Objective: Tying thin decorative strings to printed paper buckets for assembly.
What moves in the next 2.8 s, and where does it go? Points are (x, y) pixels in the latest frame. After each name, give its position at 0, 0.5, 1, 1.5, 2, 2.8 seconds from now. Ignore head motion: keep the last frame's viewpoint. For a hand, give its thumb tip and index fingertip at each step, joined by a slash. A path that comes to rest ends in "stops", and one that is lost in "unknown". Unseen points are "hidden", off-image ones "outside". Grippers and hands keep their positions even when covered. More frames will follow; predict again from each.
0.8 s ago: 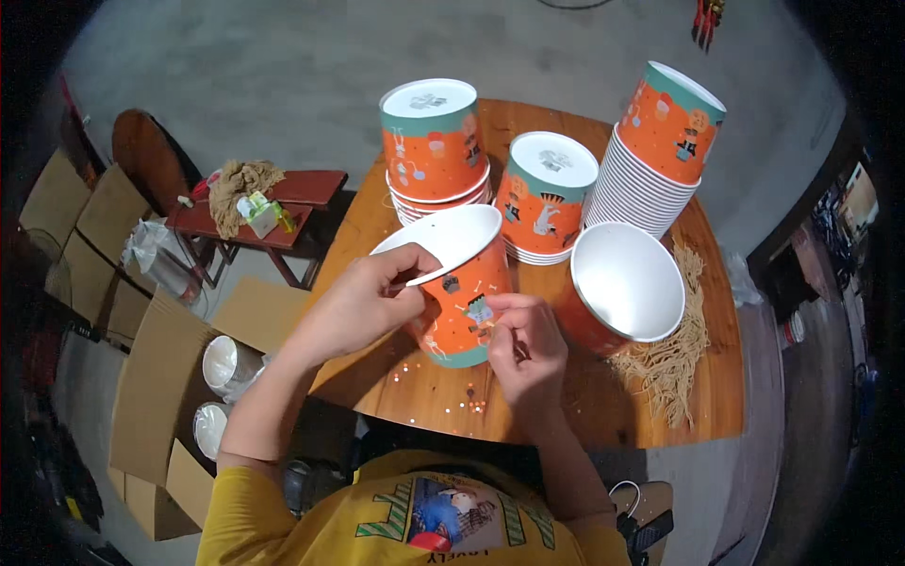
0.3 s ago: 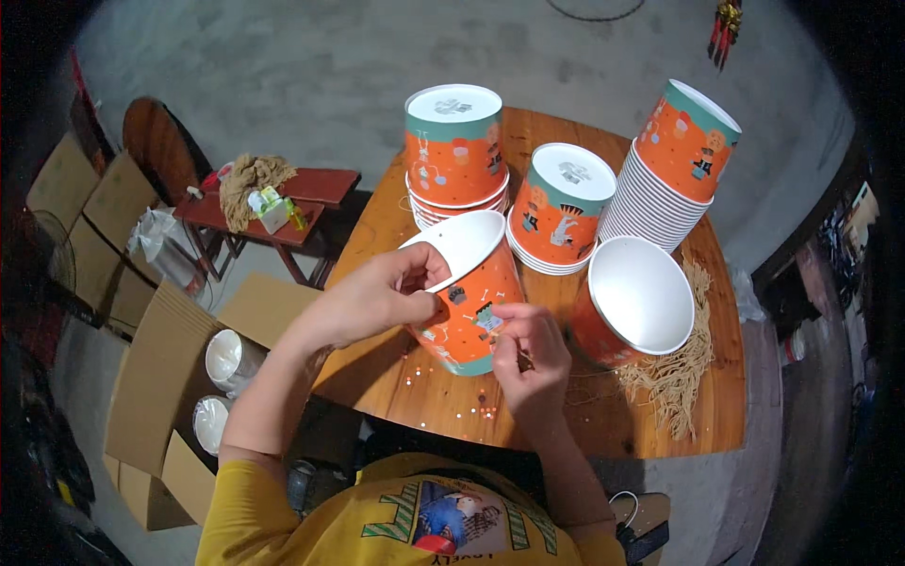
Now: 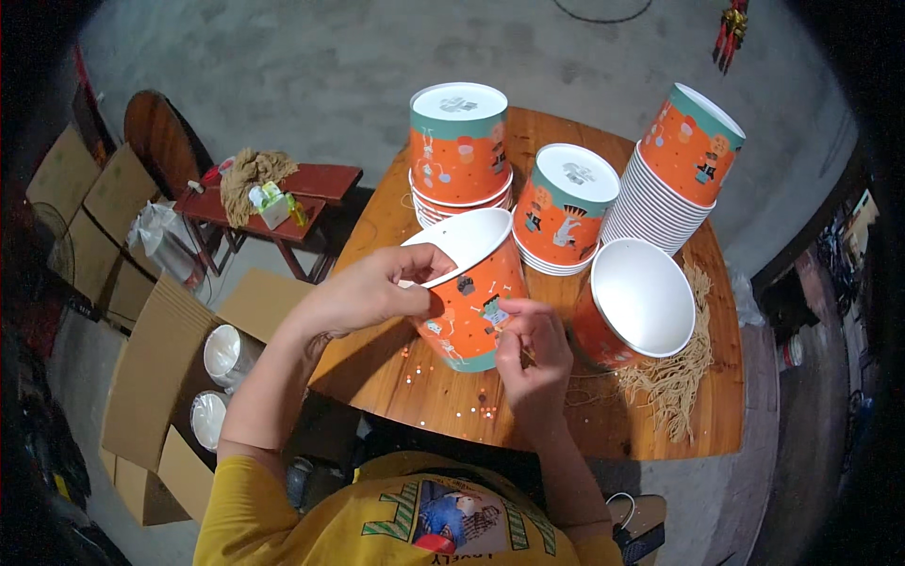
thin beige string: (489, 325) (492, 320) (470, 326) (498, 302) (508, 309) (529, 313)
left hand: (435, 305)/(448, 289) (439, 302)/(448, 286) (456, 308)/(467, 297) (475, 324)/(493, 296) (491, 326)/(512, 300) (511, 302)/(506, 297)
right hand: (506, 338)/(510, 330) (512, 331)/(514, 309) (492, 336)/(493, 332) (511, 326)/(523, 319) (524, 318)/(528, 312) (550, 327)/(558, 318)

